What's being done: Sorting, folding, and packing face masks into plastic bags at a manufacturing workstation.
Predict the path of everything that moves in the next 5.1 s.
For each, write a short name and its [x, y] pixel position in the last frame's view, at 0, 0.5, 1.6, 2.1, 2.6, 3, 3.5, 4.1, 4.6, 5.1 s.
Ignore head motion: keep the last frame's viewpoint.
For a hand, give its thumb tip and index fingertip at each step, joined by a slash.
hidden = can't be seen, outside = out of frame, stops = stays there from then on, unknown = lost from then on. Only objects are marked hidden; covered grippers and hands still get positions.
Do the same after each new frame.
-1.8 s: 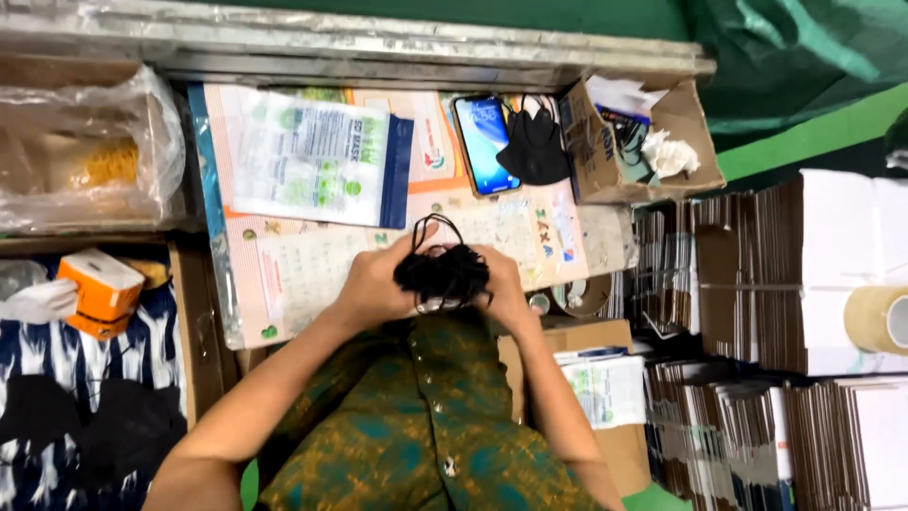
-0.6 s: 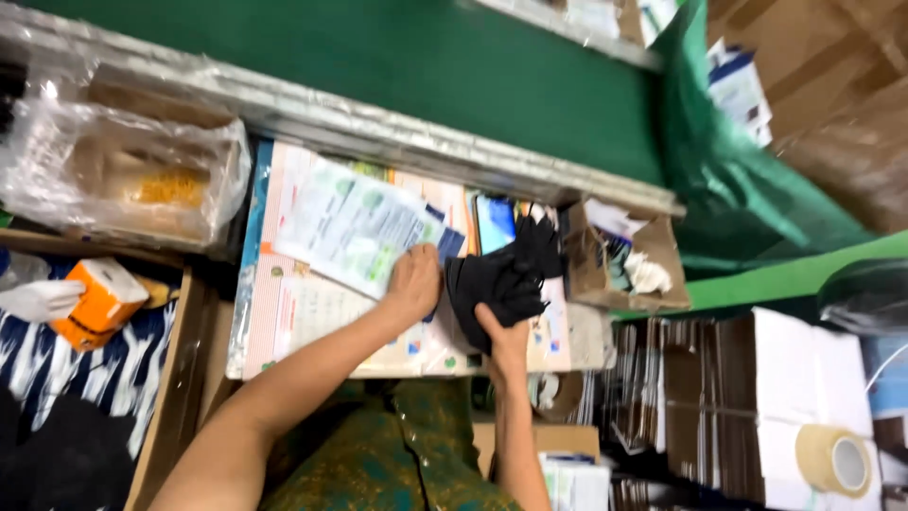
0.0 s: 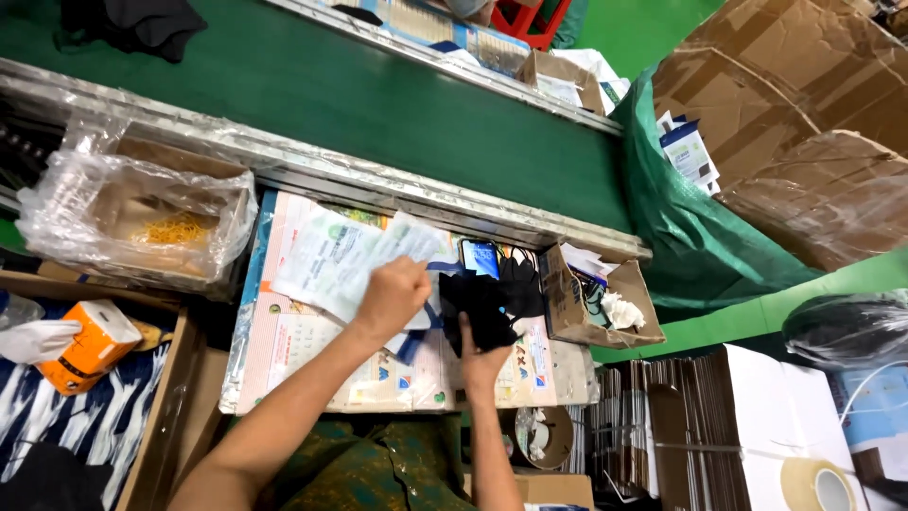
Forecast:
stack of black face masks: [478, 309] hidden hidden [479, 232] hidden hidden hidden hidden hidden hidden
white and blue plastic mask bag: [402, 263] [426, 345] [463, 336] [499, 208] [666, 137] [666, 137] [666, 137] hidden hidden hidden
stack of black face masks: [135, 24] [135, 24] [135, 24] [135, 24] [294, 48] [331, 47] [483, 289] [461, 294] [447, 352] [465, 336]
white and blue plastic mask bag: [329, 264] [329, 264] [329, 264] [329, 264] [329, 264] [329, 264] [329, 264] [329, 264] [329, 264] [350, 276]
left hand: [424, 289]/[428, 283] [460, 346]/[468, 297] [483, 314]/[477, 305] [427, 202]/[404, 129] [318, 71]/[293, 54] [327, 71]/[313, 56] [394, 243]/[396, 211] [439, 332]/[431, 320] [441, 359]/[450, 299] [432, 309]/[437, 288]
right hand: [461, 316]/[473, 301] [459, 355]/[464, 348] [494, 316]/[496, 316] [567, 220]/[551, 240] [570, 247]/[567, 240] [515, 261]/[515, 250] [512, 304]/[507, 272] [477, 330]/[526, 305] [432, 373]/[443, 347] [441, 357]/[452, 337]

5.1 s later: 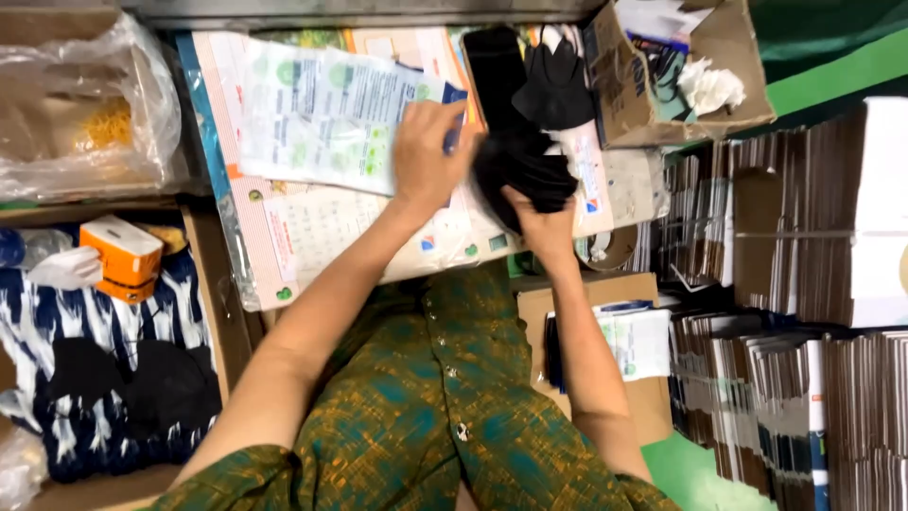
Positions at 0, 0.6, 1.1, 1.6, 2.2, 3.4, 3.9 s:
stack of black face masks: [522, 175] [506, 151] [531, 129] [551, 208] hidden hidden hidden
white and blue plastic mask bag: [352, 121] [342, 101] [442, 81] [474, 116] [495, 182] [411, 238] outside
left hand: [475, 146]/[479, 116] [444, 124]/[442, 119] [478, 107]/[493, 39] [501, 137]/[521, 45] [539, 196]/[561, 137] [485, 141]/[484, 129] [306, 161]/[254, 97]
right hand: [497, 198]/[508, 172] [502, 168]/[525, 132] [501, 151]/[518, 121] [526, 185]/[548, 143] [542, 199]/[544, 175] [545, 181]/[547, 178] outside

